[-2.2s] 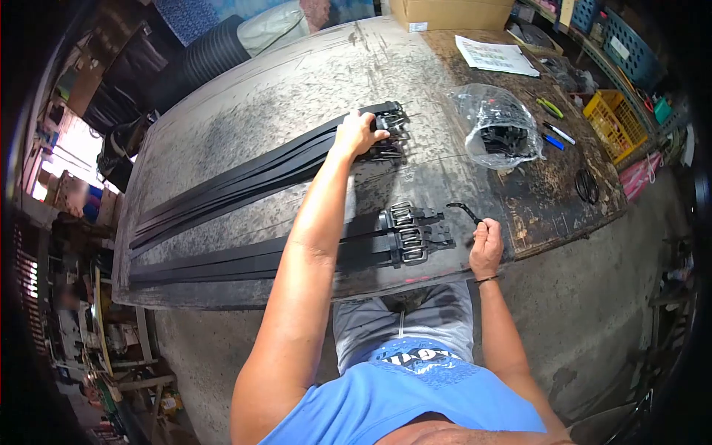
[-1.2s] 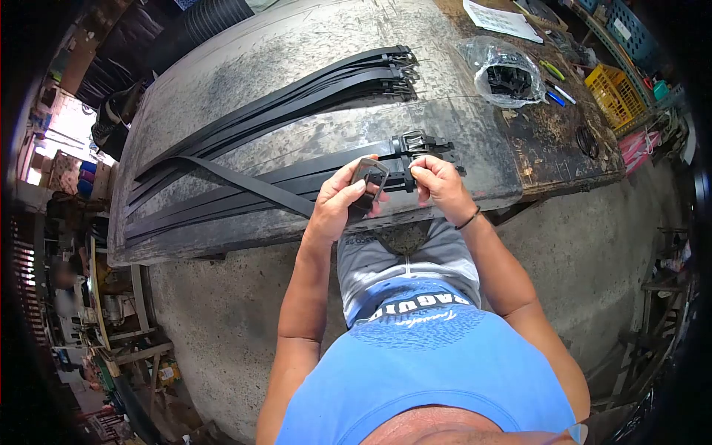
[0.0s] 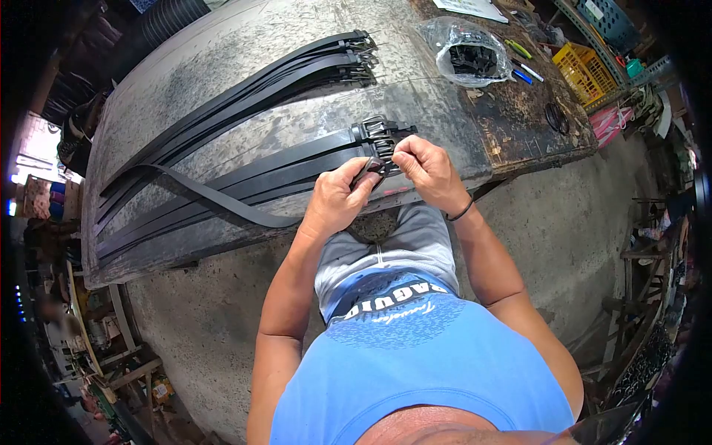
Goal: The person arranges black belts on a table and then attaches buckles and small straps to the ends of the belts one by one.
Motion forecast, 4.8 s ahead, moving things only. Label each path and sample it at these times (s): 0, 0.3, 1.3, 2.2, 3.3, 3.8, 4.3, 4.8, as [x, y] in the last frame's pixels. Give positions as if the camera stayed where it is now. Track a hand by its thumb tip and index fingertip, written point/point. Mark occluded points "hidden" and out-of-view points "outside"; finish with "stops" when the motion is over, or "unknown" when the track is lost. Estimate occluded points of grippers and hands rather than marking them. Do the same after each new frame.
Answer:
black belt with metal buckle: [230, 205] [232, 203] [238, 202] [250, 205] [238, 200] [229, 199] [228, 200] [221, 200]
small black plastic hanger strap: [389, 164] [381, 168] [383, 183] [381, 187] [399, 159] [403, 144] [402, 141] [397, 151]
left hand: [376, 179]/[375, 166] [373, 175]/[378, 157] [380, 192]/[372, 176] [377, 197]/[368, 191] [373, 187]/[364, 183] [371, 170]/[365, 181] [372, 169]/[362, 183] [366, 167]/[365, 185]
right hand: [395, 156]/[398, 158] [385, 178]/[392, 172] [390, 203]/[391, 178] [413, 169]/[412, 170] [413, 139]/[415, 147] [413, 137]/[412, 139] [418, 132]/[410, 133] [398, 154]/[390, 158]

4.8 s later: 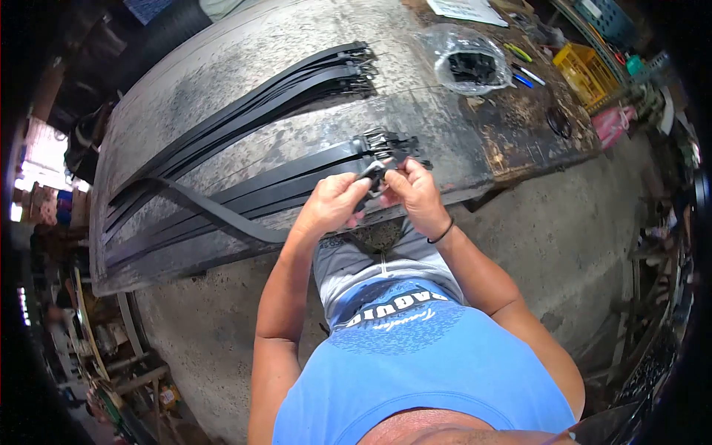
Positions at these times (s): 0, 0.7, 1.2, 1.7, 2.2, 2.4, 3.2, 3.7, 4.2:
black belt with metal buckle: [226, 215] [292, 182] [278, 154] [264, 176] [262, 180] [253, 179] [255, 162] stops
small black plastic hanger strap: [395, 165] [568, 131] [523, 126] [401, 130] [415, 122] [421, 104] [389, 111] stops
left hand: [366, 180]/[365, 198] [237, 239]/[223, 200] [116, 223]/[103, 197] [205, 203]/[186, 177] [268, 183]/[260, 169] [269, 178]/[261, 166] [244, 171]/[238, 161] [241, 170]/[230, 165] [332, 191]/[323, 176]
right hand: [396, 167]/[390, 171] [576, 127]/[571, 134] [524, 117]/[525, 120] [384, 136]/[387, 137] [407, 118]/[411, 119] [413, 104]/[418, 106] [418, 132]/[417, 129] [388, 192]/[389, 188] [390, 185]/[390, 178]

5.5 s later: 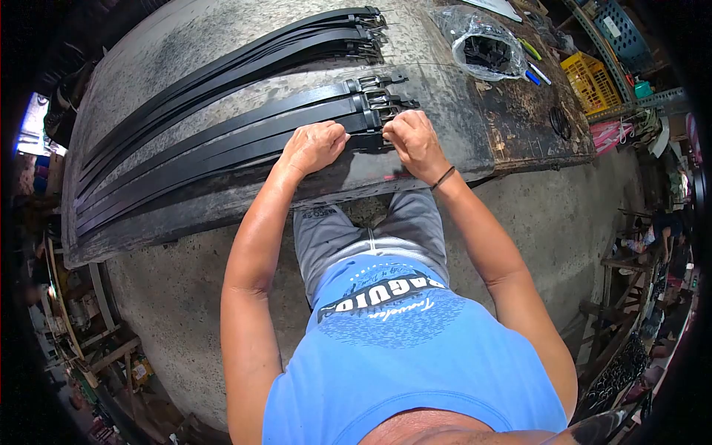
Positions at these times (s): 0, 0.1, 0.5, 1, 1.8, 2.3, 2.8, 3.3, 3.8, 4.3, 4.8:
black belt with metal buckle: [239, 167] [239, 167] [238, 169] [241, 168] [248, 165] [261, 166] [250, 167] [240, 168] stops
left hand: [346, 137]/[335, 138] [347, 137]/[336, 138] [346, 137]/[334, 139] [345, 135]/[331, 141] [357, 147]/[363, 135] [372, 155]/[386, 132] [375, 153]/[367, 136] [372, 158]/[364, 140] [365, 156]/[365, 146] [343, 156]/[324, 125] [340, 144]/[322, 117]
right hand: [386, 137]/[389, 132] [382, 135]/[385, 129] [393, 123]/[393, 120] [420, 136]/[424, 142] [434, 165]/[436, 168] [489, 210]/[491, 212] [487, 222]/[491, 223] [477, 212]/[482, 218] [482, 209]/[484, 210] [501, 164]/[500, 167] [510, 62]/[506, 55]

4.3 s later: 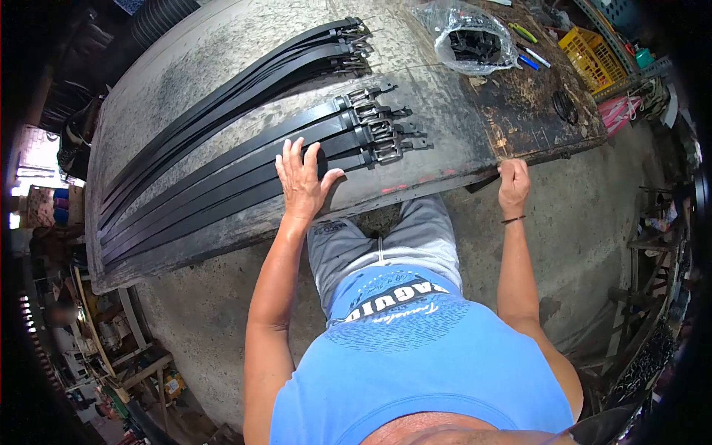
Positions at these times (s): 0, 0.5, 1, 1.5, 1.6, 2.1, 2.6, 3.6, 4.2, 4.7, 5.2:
small black plastic hanger strap: hidden hidden hidden [498, 72] [498, 85] [516, 195] [434, 192] [404, 188] [408, 176] [412, 180] [413, 182]
left hand: [339, 175]/[316, 147] [334, 164]/[313, 140] [330, 159]/[312, 141] [329, 159]/[312, 143] [328, 159]/[313, 144] [325, 161]/[321, 155] [434, 195]/[420, 210] [396, 183]/[407, 200] [400, 196]/[398, 219] [413, 184]/[419, 199] [405, 198]/[407, 211]
right hand: [502, 162]/[502, 165] [497, 52]/[492, 45] [460, 48]/[470, 45] [496, 74]/[495, 83] [499, 84]/[496, 94] [529, 206]/[525, 214] [440, 195]/[447, 196] [397, 166]/[400, 177] [431, 153]/[425, 153] [412, 155]/[410, 175] [408, 162]/[409, 162]

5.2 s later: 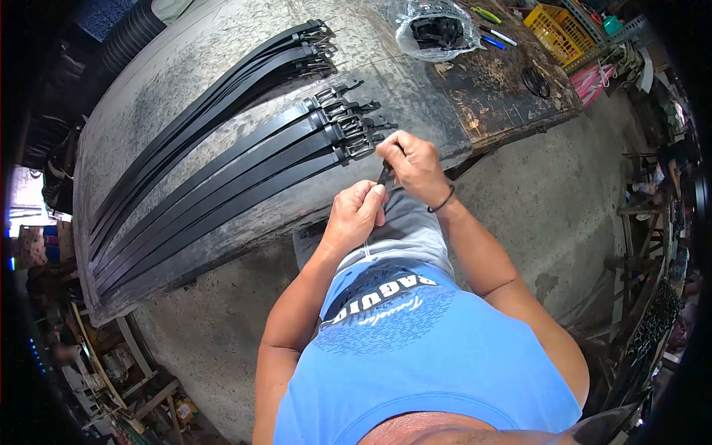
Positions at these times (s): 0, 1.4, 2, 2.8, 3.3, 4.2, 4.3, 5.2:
black belt with metal buckle: hidden hidden [194, 112] [188, 134] [191, 205] [196, 221] stops
small black plastic hanger strap: [386, 172] [535, 137] [424, 108] [400, 108] [340, 138] [341, 156] stops
left hand: [381, 189]/[384, 202] [371, 194]/[362, 180] [321, 82]/[313, 81] [299, 87]/[278, 74] [293, 180]/[292, 146] [330, 177]/[334, 169] [330, 177]/[334, 170] [339, 186]/[332, 183]
right hand: [379, 153]/[380, 152] [547, 139]/[548, 137] [441, 115]/[438, 114] [417, 116]/[414, 113] [345, 132]/[346, 135] [345, 146]/[346, 149] [346, 147]/[346, 154] [348, 145]/[348, 160]

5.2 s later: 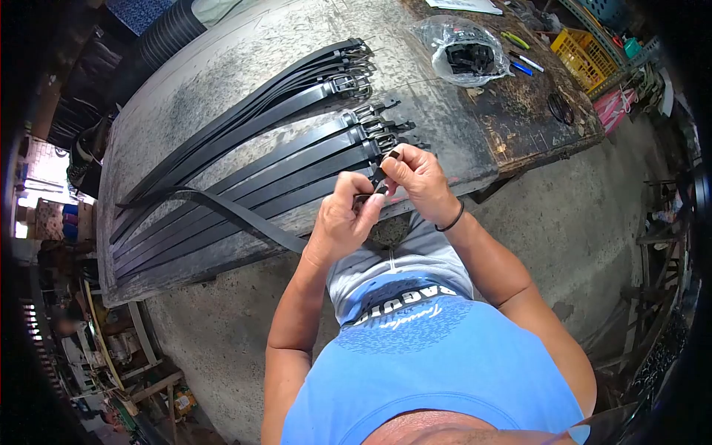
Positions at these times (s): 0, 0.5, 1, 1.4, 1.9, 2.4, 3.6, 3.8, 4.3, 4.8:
black belt with metal buckle: [241, 215] [244, 216] [250, 197] [256, 188] [262, 182] [263, 180] [294, 197] [287, 188] [258, 158] [260, 164]
small black plastic hanger strap: [382, 170] [386, 175] [424, 136] [421, 133] [422, 134] [430, 141] [567, 87] [536, 88] [406, 91] [391, 105]
left hand: [376, 197]/[370, 194] [379, 190]/[371, 194] [371, 193]/[357, 162] [368, 186]/[356, 156] [372, 183]/[342, 156] [368, 174]/[353, 147] [332, 192]/[316, 166] [305, 194]/[291, 174] [190, 206]/[177, 190] [215, 202]/[194, 202]
right hand: [388, 160]/[386, 174] [386, 176]/[390, 176] [433, 127]/[429, 137] [430, 126]/[429, 137] [430, 125]/[429, 138] [429, 133]/[422, 139] [570, 82]/[565, 88] [538, 80]/[529, 82] [391, 88]/[389, 95] [459, 111]/[459, 113]

